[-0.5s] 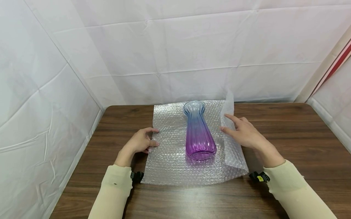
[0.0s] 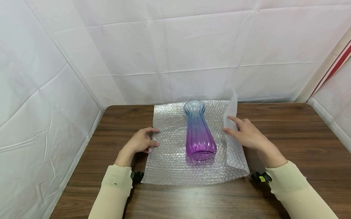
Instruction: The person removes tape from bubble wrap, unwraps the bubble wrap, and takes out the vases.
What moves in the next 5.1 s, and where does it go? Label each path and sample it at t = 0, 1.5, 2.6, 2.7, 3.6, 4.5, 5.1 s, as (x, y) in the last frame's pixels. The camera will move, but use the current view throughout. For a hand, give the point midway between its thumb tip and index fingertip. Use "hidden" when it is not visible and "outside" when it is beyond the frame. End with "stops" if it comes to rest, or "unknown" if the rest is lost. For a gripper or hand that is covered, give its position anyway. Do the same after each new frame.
right hand: (225, 121) (233, 125) (237, 124) (237, 124) (238, 122) (240, 124) (241, 125)

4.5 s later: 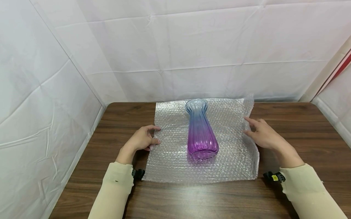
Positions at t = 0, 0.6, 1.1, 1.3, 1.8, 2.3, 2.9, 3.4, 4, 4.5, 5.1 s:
right hand: (242, 123) (244, 125) (245, 125) (246, 125) (247, 126) (249, 127) (252, 128) (254, 129) (258, 129) stops

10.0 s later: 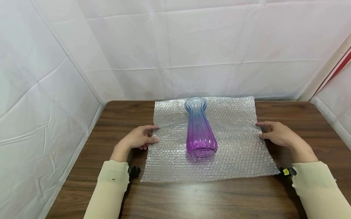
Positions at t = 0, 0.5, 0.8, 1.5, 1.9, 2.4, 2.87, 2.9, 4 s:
left hand: (161, 133) (157, 130) (155, 125) (168, 120) (178, 120) (184, 118) (190, 118) (190, 118) (199, 122)
right hand: (256, 129) (258, 127) (254, 124) (242, 119) (232, 118) (219, 119) (210, 119) (209, 120) (204, 122)

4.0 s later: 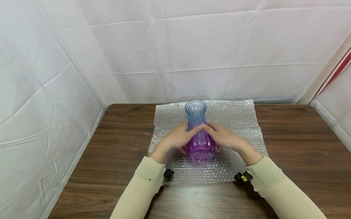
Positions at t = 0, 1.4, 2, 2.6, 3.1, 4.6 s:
blue and purple glass vase: (199, 131) (194, 122) (190, 119) (187, 115) (182, 111) (163, 106)
left hand: (199, 124) (196, 118) (190, 118) (186, 117) (181, 114) (164, 109)
right hand: (204, 124) (199, 117) (195, 115) (191, 115) (186, 112) (169, 106)

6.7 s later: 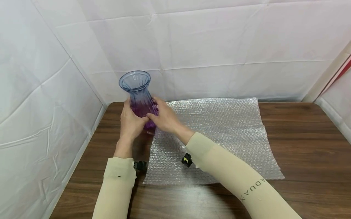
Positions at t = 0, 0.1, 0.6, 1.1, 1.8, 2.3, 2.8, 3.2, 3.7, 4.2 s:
blue and purple glass vase: (141, 102) (140, 102) (135, 101) (133, 103) (132, 104) (130, 103) (129, 103) stops
left hand: (144, 106) (143, 106) (140, 106) (139, 106) (137, 107) (135, 108) (133, 107) (131, 108) stops
right hand: (153, 105) (152, 106) (150, 106) (150, 108) (149, 111) (147, 112) (146, 113) (145, 115) stops

